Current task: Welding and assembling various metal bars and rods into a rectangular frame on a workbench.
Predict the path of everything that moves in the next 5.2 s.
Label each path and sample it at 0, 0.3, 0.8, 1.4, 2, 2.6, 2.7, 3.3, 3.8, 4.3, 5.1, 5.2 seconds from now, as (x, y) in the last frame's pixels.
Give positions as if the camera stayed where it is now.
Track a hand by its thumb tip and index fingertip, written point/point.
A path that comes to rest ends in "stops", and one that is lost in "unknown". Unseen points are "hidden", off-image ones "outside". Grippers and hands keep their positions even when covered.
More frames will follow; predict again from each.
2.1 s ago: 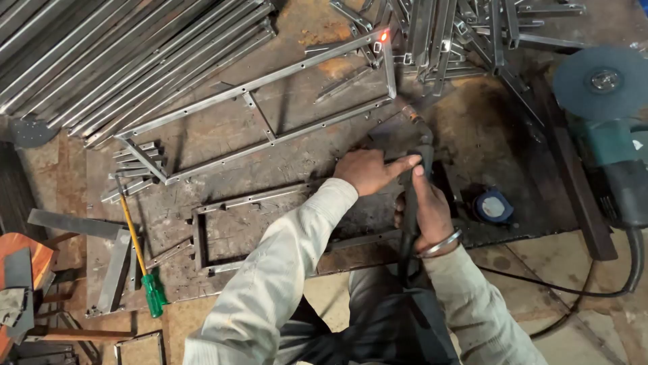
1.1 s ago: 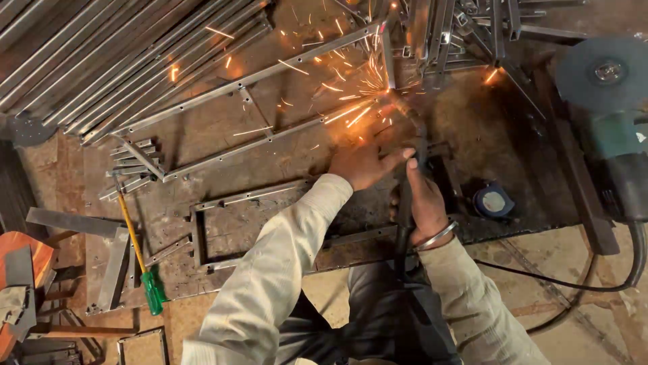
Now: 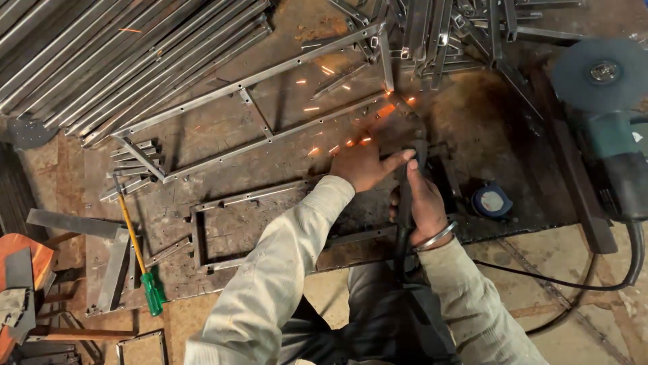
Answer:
black welding torch: (415, 156) (414, 156) (413, 155) (415, 156) (425, 161) (253, 165) (233, 178) (125, 216) (131, 220) (142, 212) (127, 221) (130, 219)
left hand: (411, 157)/(372, 159) (411, 156)/(372, 176) (407, 158)/(393, 160) (409, 156)/(373, 164) (410, 158)/(374, 155) (239, 214)/(242, 180) (218, 226)/(232, 191) (101, 267)/(126, 229) (95, 266)/(114, 236) (107, 259)/(132, 233) (82, 273)/(111, 236) (85, 271)/(112, 237)
right hand: (416, 161)/(397, 182) (415, 162)/(398, 180) (411, 161)/(395, 182) (416, 160)/(396, 178) (423, 170)/(407, 186) (266, 175)/(283, 174) (240, 192)/(259, 185) (145, 220)/(168, 211) (153, 220)/(177, 202) (167, 211)/(192, 198) (149, 218)/(178, 207) (155, 214)/(183, 205)

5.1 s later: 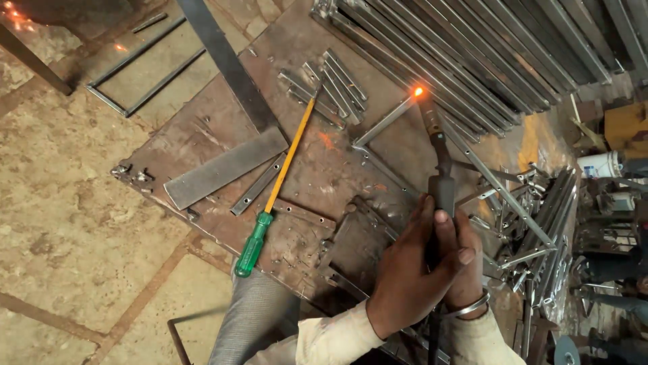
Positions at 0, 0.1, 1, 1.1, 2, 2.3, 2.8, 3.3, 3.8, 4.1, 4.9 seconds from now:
black welding torch: (441, 193) (441, 192) (441, 194) (441, 195) (405, 215) (399, 216) stops
left hand: (472, 254)/(445, 201) (470, 254)/(439, 197) (469, 253)/(426, 196) (470, 253)/(428, 197) (420, 267)/(400, 224) (412, 268)/(391, 224) (407, 263)/(384, 222) (408, 263)/(386, 223) (408, 265)/(382, 224) stops
right hand: (442, 214)/(433, 218) (441, 213)/(432, 220) (442, 217)/(432, 212) (441, 217)/(432, 215) (409, 238)/(413, 240) (402, 237)/(408, 239) (399, 236)/(404, 238) (401, 236)/(404, 230) (404, 236)/(410, 246) (402, 236)/(403, 236) (401, 237)/(401, 235)

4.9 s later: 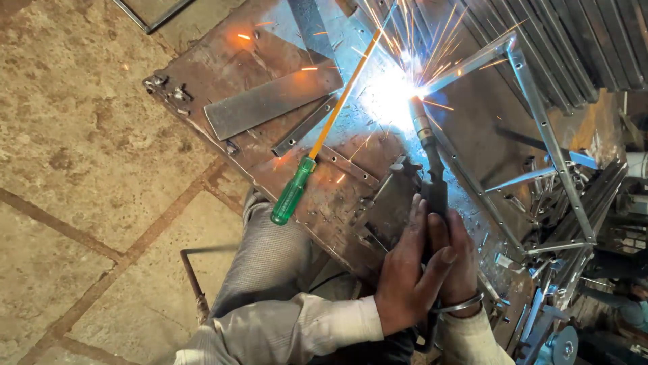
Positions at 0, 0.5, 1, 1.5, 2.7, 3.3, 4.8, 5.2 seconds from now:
black welding torch: (435, 196) (438, 197) (474, 230) (485, 256) (491, 249) (489, 249) (504, 244) (507, 244)
left hand: (450, 254)/(418, 203) (448, 254)/(421, 202) (483, 299)/(465, 235) (519, 301)/(484, 276) (529, 294)/(503, 271) (524, 294)/(501, 268) (513, 308)/(504, 250) (514, 307)/(506, 248)
right hand: (434, 216)/(432, 213) (436, 221)/(432, 216) (476, 251)/(455, 236) (467, 271)/(452, 267) (471, 264)/(462, 262) (472, 263)/(461, 263) (489, 258)/(475, 249) (494, 258)/(475, 253)

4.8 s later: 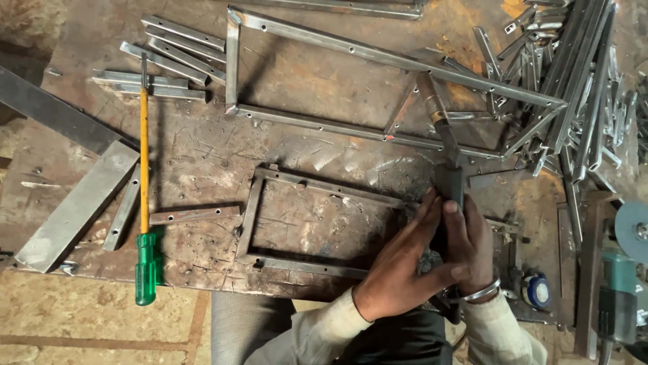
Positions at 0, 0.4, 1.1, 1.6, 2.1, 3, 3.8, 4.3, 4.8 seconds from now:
black welding torch: (450, 180) (448, 182) (450, 181) (456, 182) (455, 180) (452, 180) (469, 190) (514, 332) (509, 306)
left hand: (463, 274)/(435, 198) (460, 274)/(435, 194) (460, 275)/(438, 194) (464, 273)/(445, 196) (464, 274)/(440, 200) (464, 275)/(438, 195) (472, 282)/(455, 208) (411, 226)/(396, 199) (481, 256)/(455, 201)
right hand: (451, 203)/(446, 193) (450, 202)/(441, 201) (450, 204)/(445, 205) (459, 200)/(447, 195) (458, 204)/(447, 201) (454, 205)/(442, 202) (472, 213)/(457, 209) (518, 357)/(508, 340) (510, 310)/(494, 310)

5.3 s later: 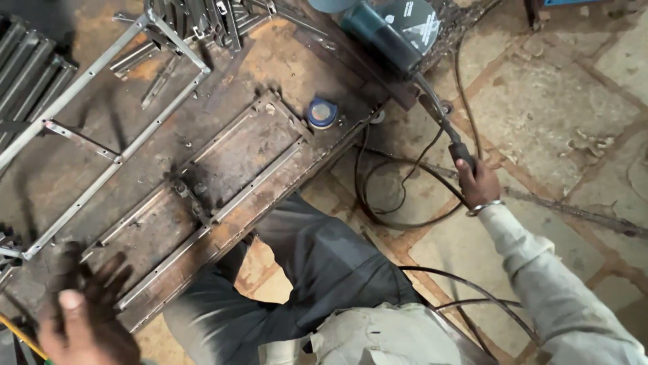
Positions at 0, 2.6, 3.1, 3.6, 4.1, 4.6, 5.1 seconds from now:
steel tube frame with crossbar: (83, 141) hidden outside outside hidden hidden hidden

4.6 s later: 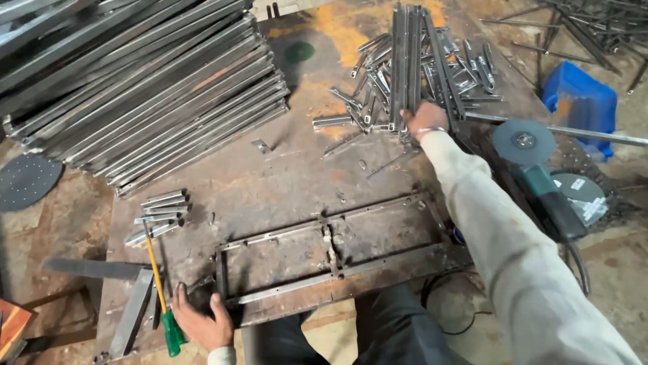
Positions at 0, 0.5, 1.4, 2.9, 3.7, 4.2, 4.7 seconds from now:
long square steel bar: (413, 63) (416, 75) (396, 171) (397, 235) (339, 200) (334, 191) (344, 195)
long square steel bar: (403, 63) (404, 77) (392, 183) (385, 249) (357, 220) stops
left hand: (217, 292)/(182, 285) (218, 298)/(180, 289) (232, 278)/(199, 267) (206, 312)/(197, 299) (193, 277)/(191, 273) (230, 207)/(225, 210) (226, 206)/(219, 208)
right hand: (397, 115)/(417, 116) (407, 117)/(418, 119) (465, 217)/(472, 206) (421, 257)/(422, 243) (392, 215)/(398, 196) (367, 194)/(369, 177) (364, 199)/(365, 187)

